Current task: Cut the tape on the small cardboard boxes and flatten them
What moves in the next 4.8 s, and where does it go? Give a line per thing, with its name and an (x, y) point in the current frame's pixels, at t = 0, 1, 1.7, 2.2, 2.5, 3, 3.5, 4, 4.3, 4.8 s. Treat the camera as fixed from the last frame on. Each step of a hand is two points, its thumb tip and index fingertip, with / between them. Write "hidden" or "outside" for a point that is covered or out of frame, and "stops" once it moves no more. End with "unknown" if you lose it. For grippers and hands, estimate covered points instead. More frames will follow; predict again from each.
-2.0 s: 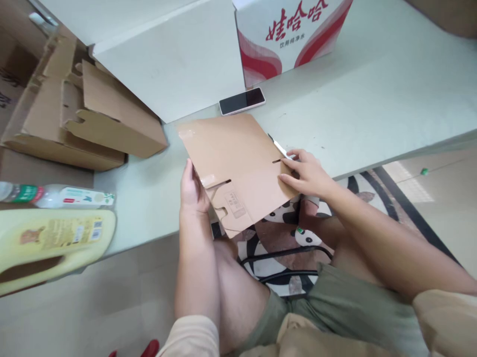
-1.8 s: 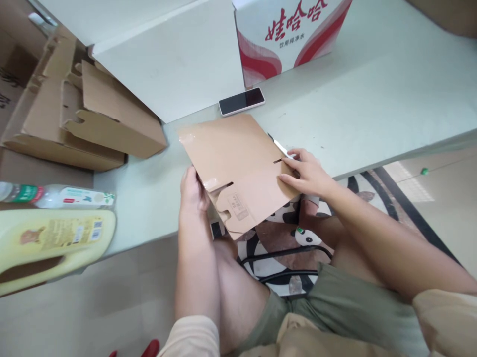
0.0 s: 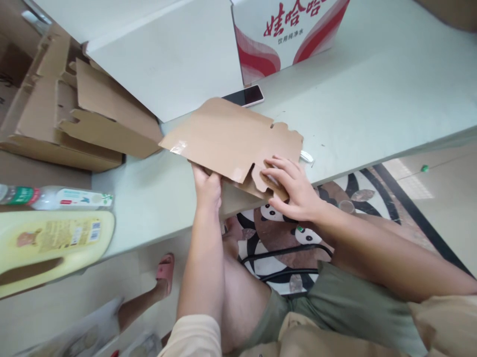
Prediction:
small brown cardboard box: (235, 146) (278, 123) (262, 127) (428, 67) outside (336, 22) stops
left hand: (227, 160)/(203, 147) (224, 167)/(215, 147) (212, 173)/(206, 158) (209, 163)/(205, 149) (206, 164)/(204, 152) (205, 171)/(200, 163) (207, 172)/(196, 172) (209, 169)/(199, 171) stops
right hand: (266, 200)/(260, 173) (320, 141)/(337, 112) (311, 146)/(310, 142) (439, 121)/(450, 116) outside (333, 104)/(328, 110) (321, 128)/(318, 124) stops

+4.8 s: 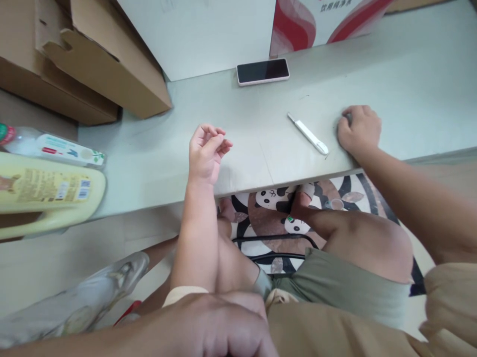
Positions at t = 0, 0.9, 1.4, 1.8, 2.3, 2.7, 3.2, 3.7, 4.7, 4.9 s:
small brown cardboard box: (116, 61) (116, 61) (116, 61) (116, 61) (116, 61) (116, 61) (116, 61) (116, 61) (116, 61) (92, 60)
left hand: (226, 136)/(212, 138) (230, 133)/(214, 136) (204, 127)/(197, 125) (223, 135)/(204, 128) (215, 133)/(199, 131) (216, 132)/(197, 131) (198, 123)/(194, 131) (206, 127)/(193, 133) (159, 134)/(155, 134) (152, 137)/(149, 136)
right hand: (343, 121)/(339, 118) (337, 117)/(337, 118) (340, 115)/(338, 115) (341, 115)/(338, 116) (340, 116)/(337, 117) (336, 116)/(337, 118) (340, 115)/(336, 115) (341, 122)/(338, 116) (118, 89)/(68, 50) (83, 65)/(28, 32)

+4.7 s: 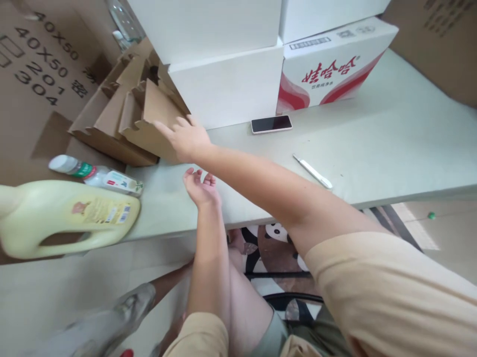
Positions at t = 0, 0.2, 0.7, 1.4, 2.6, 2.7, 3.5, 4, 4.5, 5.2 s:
small brown cardboard box: (158, 121) (157, 123) (222, 158) (279, 178) (262, 163) (271, 150) (281, 160) (275, 167) (286, 169) (290, 169)
white utility knife: (313, 172) (313, 172) hidden hidden hidden hidden hidden (310, 168) (376, 145) (339, 182)
left hand: (195, 171)/(191, 171) (190, 173)/(187, 172) (168, 185)/(163, 182) (235, 181)/(258, 168) (224, 164)/(226, 160) (230, 163)/(233, 162) (262, 175)/(254, 156) (271, 180)/(278, 168) (280, 184)/(289, 171) (293, 189)/(299, 173)
right hand: (175, 143)/(151, 122) (160, 131)/(135, 116) (249, 148)/(246, 153) (323, 200)/(319, 161) (325, 174)/(310, 156) (323, 182)/(312, 153) (307, 190)/(298, 172) (318, 179)/(316, 167) (356, 159)/(366, 148) (326, 175)/(322, 169)

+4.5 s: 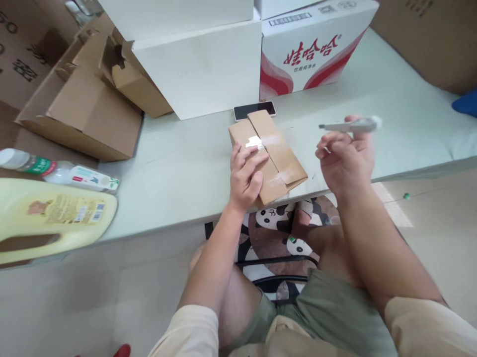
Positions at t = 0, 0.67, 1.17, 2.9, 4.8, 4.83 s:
small brown cardboard box: (268, 157) (275, 158) (275, 158) (281, 157) (254, 167) (255, 164)
white utility knife: (350, 126) (315, 166) (298, 171) (401, 244) (317, 146) (317, 146)
left hand: (259, 172)/(268, 158) (271, 175)/(278, 159) (270, 175)/(278, 159) (260, 171)/(269, 158) (203, 166)/(211, 167) (202, 165)/(210, 166)
right hand: (332, 142)/(341, 130) (302, 159)/(299, 153) (286, 169)/(281, 164) (340, 209)/(329, 204) (307, 160)/(304, 163) (306, 160)/(300, 168)

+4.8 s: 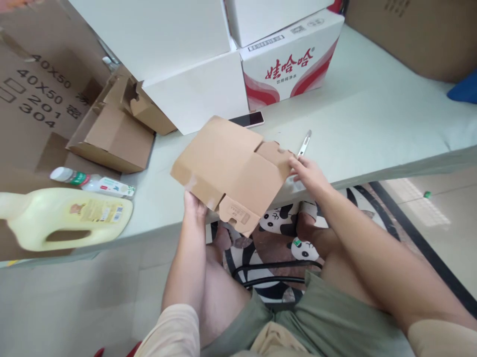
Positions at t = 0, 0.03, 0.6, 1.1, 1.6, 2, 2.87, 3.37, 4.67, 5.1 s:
small brown cardboard box: (231, 171) (231, 168) (427, 87) (321, 53) (321, 53) (321, 53) (321, 53) hidden hidden hidden
small brown cardboard box: (152, 109) (152, 109) (152, 109) (152, 109) (152, 109) (152, 109) (226, 154) (256, 171) (237, 152) (248, 158)
white utility knife: (303, 147) (303, 147) (303, 147) (303, 147) (260, 151) (198, 144) (232, 157) hidden (286, 183) (295, 191)
left hand: (196, 172)/(204, 174) (195, 172)/(203, 172) (216, 174)/(221, 172) (208, 176)/(214, 176) (187, 180)/(194, 181) (161, 186)/(171, 184) (135, 191)/(142, 187) (203, 177)/(210, 165) (216, 172)/(230, 173) (224, 172)/(223, 164)
right hand: (282, 162)/(284, 165) (280, 162)/(281, 170) (438, 122)/(468, 119) (317, 137)/(323, 144) (267, 164)/(269, 158) (196, 155)/(199, 157) (212, 155)/(205, 144) unknown

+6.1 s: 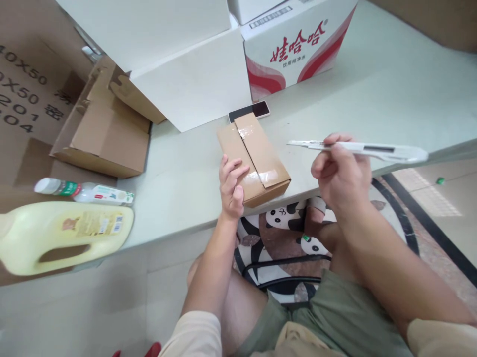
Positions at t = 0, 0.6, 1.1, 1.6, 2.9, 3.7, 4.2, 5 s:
small brown cardboard box: (253, 161) (256, 159) (256, 158) (237, 156) (249, 179) (425, 101) (373, 15) (373, 15)
white utility knife: (361, 150) (308, 208) (371, 218) (299, 167) hidden (288, 172) (288, 172) (152, 155)
left hand: (240, 186)/(250, 169) (247, 186)/(256, 167) (244, 186)/(252, 169) (191, 177)/(205, 172) unknown
right hand: (327, 147)/(318, 144) (282, 192)/(271, 187) (323, 195)/(306, 194) (298, 176)/(290, 162) (318, 146)/(316, 164) (444, 136)/(449, 152) (352, 104)/(358, 119) (171, 162)/(175, 161)

